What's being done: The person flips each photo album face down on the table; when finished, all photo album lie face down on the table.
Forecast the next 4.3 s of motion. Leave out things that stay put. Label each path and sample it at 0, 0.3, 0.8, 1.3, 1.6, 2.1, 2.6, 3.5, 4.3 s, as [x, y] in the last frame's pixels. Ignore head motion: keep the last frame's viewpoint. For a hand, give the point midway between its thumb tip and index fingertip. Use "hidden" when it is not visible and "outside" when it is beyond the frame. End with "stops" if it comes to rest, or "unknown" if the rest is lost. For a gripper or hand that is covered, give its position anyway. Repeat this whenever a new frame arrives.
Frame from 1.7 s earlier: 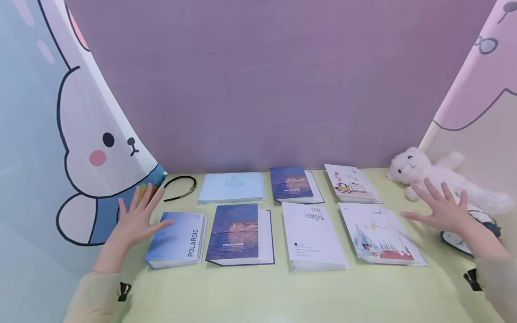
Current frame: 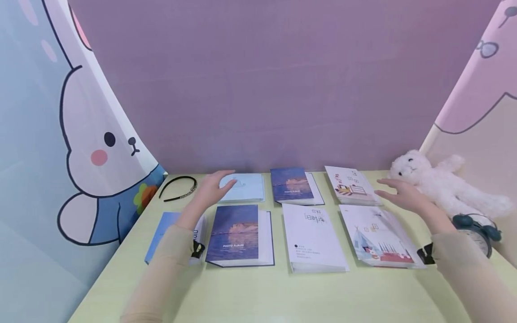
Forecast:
left hand: [234, 177] [255, 172] [285, 170] [312, 169] [325, 175] [336, 185] [337, 197] [336, 199] [335, 194]
right hand: [376, 186] [368, 185] [354, 187] [347, 191] [345, 195] [344, 195] [342, 196] [344, 195] [344, 191]

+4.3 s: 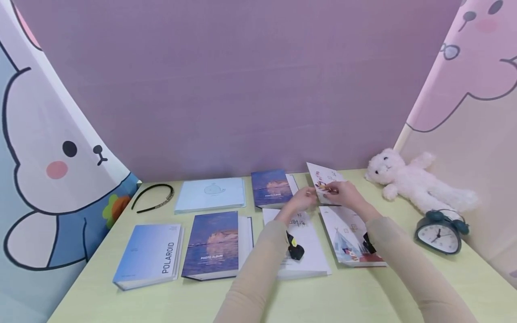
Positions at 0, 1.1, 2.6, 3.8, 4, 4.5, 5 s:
left hand: [316, 195] [313, 179] [322, 188] [320, 199] stops
right hand: [324, 192] [327, 174] [336, 170] [352, 176] [353, 177] [349, 184] [349, 188]

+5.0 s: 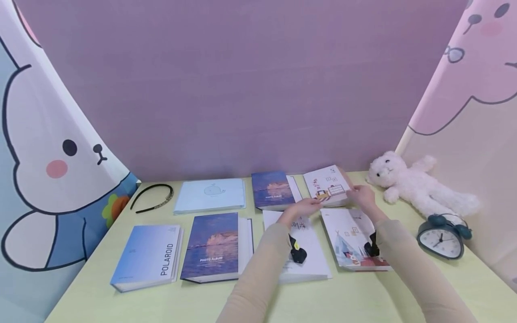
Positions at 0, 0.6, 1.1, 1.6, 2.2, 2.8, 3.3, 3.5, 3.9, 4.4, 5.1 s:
left hand: [320, 203] [320, 203] [319, 202] [320, 197] [301, 181] [273, 177] [259, 186] [257, 190] [256, 198] stops

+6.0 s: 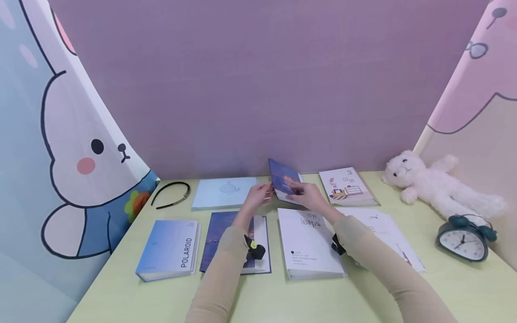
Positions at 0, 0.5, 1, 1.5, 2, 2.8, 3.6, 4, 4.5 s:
left hand: [269, 184] [270, 180] [273, 177] [276, 177] [282, 178] [285, 190] [278, 197] [277, 198] unknown
right hand: [285, 189] [284, 188] [286, 184] [289, 176] [294, 169] [299, 172] [301, 177] [304, 184] [306, 192]

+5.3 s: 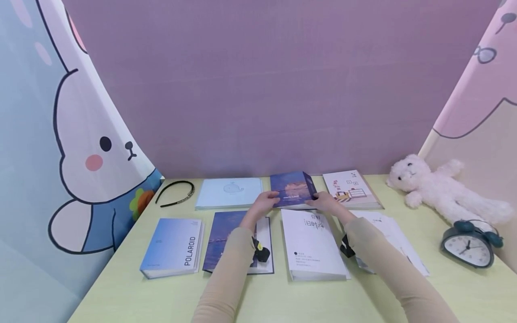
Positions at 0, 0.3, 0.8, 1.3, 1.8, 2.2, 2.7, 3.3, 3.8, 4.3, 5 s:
left hand: [278, 196] [278, 196] [277, 192] [271, 180] [248, 178] [226, 181] [203, 185] [193, 195] stops
right hand: [309, 199] [309, 199] [308, 193] [297, 181] [275, 181] [257, 181] [238, 182] [224, 193] [222, 200] [223, 202] [223, 205]

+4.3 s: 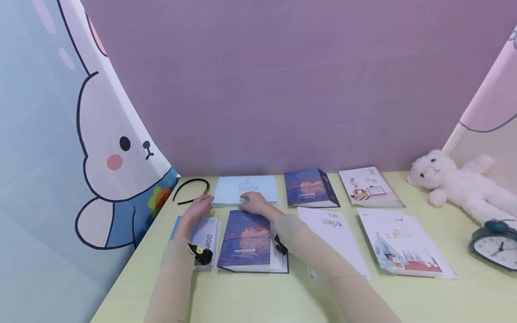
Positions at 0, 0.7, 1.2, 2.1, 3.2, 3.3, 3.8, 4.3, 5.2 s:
thin light blue photo album: [246, 190] [245, 191] [245, 190] [248, 186] [251, 183] [251, 183] [252, 183] [253, 175] [251, 166]
left hand: [209, 197] [209, 195] [209, 191] [215, 178] [221, 172] [222, 172] [231, 175] [242, 182] [238, 179]
right hand: [237, 201] [238, 203] [234, 202] [233, 195] [233, 178] [234, 178] [244, 175] [249, 165] [258, 158]

